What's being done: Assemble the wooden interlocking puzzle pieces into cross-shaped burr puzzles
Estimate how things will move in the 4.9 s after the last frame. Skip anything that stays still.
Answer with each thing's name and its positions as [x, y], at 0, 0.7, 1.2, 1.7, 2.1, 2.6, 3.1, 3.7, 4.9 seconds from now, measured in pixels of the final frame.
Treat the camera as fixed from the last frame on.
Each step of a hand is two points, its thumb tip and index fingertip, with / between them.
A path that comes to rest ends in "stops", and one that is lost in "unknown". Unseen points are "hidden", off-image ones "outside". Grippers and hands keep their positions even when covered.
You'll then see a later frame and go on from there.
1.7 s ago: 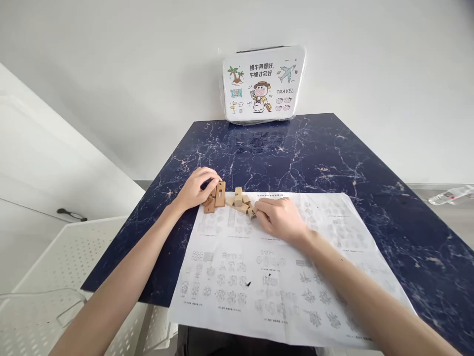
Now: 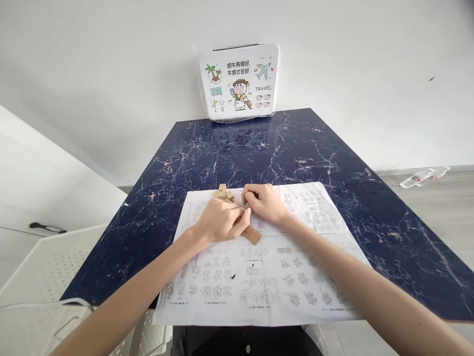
brown flat-slat wooden puzzle: [250, 232] [243, 211] [240, 206] [241, 209] [235, 196] [238, 191] [242, 189] [248, 187] [248, 185]
left hand: [248, 211]/[236, 228] [235, 196]/[234, 204] [232, 192]/[231, 207] [233, 194]/[238, 195] [224, 183]/[228, 184] [228, 182]/[232, 191] [231, 185]/[236, 184] [238, 191]/[241, 183] [237, 191]/[240, 184]
right hand: [250, 196]/[248, 206] [242, 196]/[239, 200] [235, 214]/[236, 207] [234, 217]/[232, 203] [237, 194]/[239, 188] [241, 186]/[241, 184] [245, 182]/[247, 184] [252, 188]/[254, 192] [259, 167]/[244, 167]

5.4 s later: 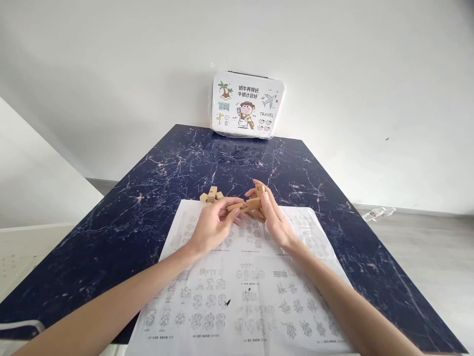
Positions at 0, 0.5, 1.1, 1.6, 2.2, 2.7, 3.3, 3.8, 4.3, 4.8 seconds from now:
brown flat-slat wooden puzzle: [253, 205] [250, 207] [245, 209] [245, 210] [246, 206] [251, 204] [250, 210] [255, 201] [250, 195] [249, 197]
left hand: [244, 209]/[244, 202] [245, 210]/[246, 203] [247, 213]/[250, 205] [248, 215]/[252, 207] [245, 207]/[249, 200] [241, 203]/[246, 200] [241, 202]/[244, 205] [246, 207]/[242, 210] [239, 205]/[234, 208] [241, 210]/[236, 212]
right hand: [263, 194]/[251, 182] [258, 200]/[252, 180] [256, 203]/[249, 182] [257, 204]/[250, 183] [257, 200]/[246, 183] [271, 193]/[258, 184] [244, 214]/[245, 215] [274, 183]/[268, 190] [262, 190]/[250, 187] [259, 193]/[247, 184]

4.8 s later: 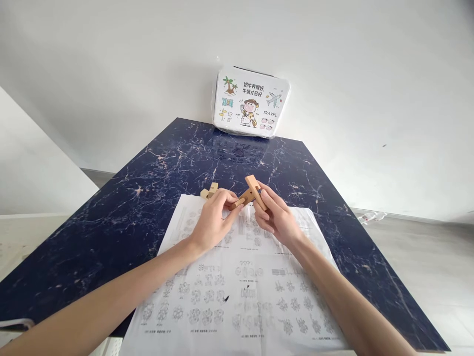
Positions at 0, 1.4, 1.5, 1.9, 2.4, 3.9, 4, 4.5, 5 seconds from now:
brown flat-slat wooden puzzle: [251, 195] [251, 198] [248, 199] [243, 196] [245, 195] [242, 198] stops
right hand: [262, 191]/[249, 182] [259, 194]/[246, 184] [257, 195]/[242, 186] [253, 199]/[247, 185] [257, 196]/[250, 185] [252, 199]/[242, 194] [252, 200]/[242, 195] [250, 203]/[242, 199] [250, 203]/[242, 200]

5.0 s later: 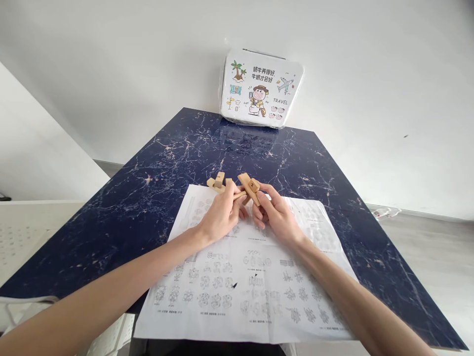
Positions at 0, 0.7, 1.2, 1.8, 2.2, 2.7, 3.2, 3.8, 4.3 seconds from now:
brown flat-slat wooden puzzle: [248, 188] [248, 187] [258, 187] [266, 195] [260, 197] [258, 196] [254, 197] [262, 198] [262, 197]
left hand: [247, 197]/[241, 200] [246, 195]/[240, 200] [257, 202]/[246, 183] [257, 199]/[262, 194] [273, 228]/[259, 190] [267, 220]/[254, 193] [268, 221]/[254, 180] [257, 202]/[259, 181] [257, 202]/[260, 183]
right hand: [258, 192]/[249, 189] [257, 192]/[250, 186] [268, 187]/[265, 188] [270, 190]/[264, 189] [266, 188]/[258, 187] [264, 189]/[256, 188] [262, 190]/[260, 196] [261, 192]/[269, 199] [259, 192]/[259, 198]

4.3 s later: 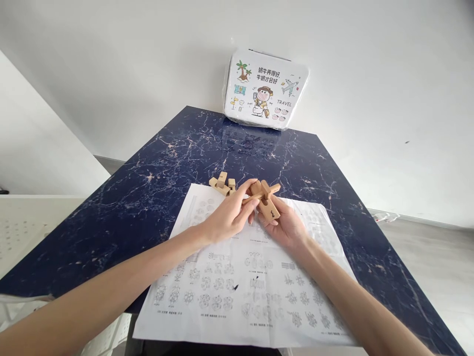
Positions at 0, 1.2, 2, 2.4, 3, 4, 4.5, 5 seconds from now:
brown flat-slat wooden puzzle: [265, 198] [278, 183] [292, 186] [304, 191] stops
pale wooden block burr puzzle: [222, 183] [222, 183] [231, 188] [242, 193] [248, 203] [245, 195] [258, 192] [262, 188]
left hand: [261, 203]/[264, 184] [248, 193]/[244, 171] [239, 197]/[235, 178] [244, 200]/[243, 184] [261, 218]/[254, 192] [236, 172]/[234, 167] [238, 171]/[244, 187] [249, 178]/[251, 191]
right hand: [263, 193]/[262, 199] [286, 182]/[290, 187] [270, 193]/[272, 188] [259, 199]/[258, 199] [264, 199]/[263, 194] [244, 214]/[250, 194] [256, 201]/[271, 183] [257, 201]/[275, 181]

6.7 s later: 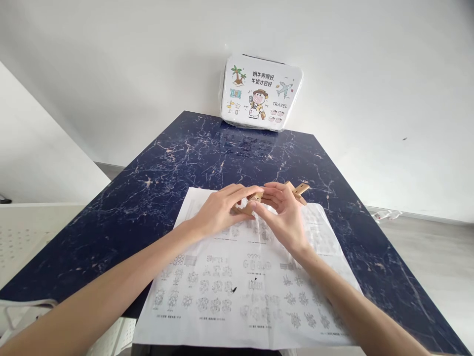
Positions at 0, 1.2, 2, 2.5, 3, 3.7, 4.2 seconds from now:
pale wooden block burr puzzle: [253, 199] [247, 192] [233, 176] [241, 183] [247, 190] [248, 200] [248, 197]
pale notched wooden bar: [243, 211] hidden [238, 209] [259, 193] [258, 191] [251, 198] [253, 194]
left hand: [255, 216]/[262, 192] [259, 207]/[254, 181] [243, 181]/[238, 169] [254, 197]/[245, 174] [257, 209]/[252, 180] [259, 217]/[254, 192] [260, 215]/[253, 187]
right hand: [250, 205]/[265, 188] [258, 196]/[253, 196] [240, 212]/[246, 206] [259, 196]/[260, 194] [260, 198]/[259, 194] [255, 202]/[252, 197] [258, 199]/[255, 194]

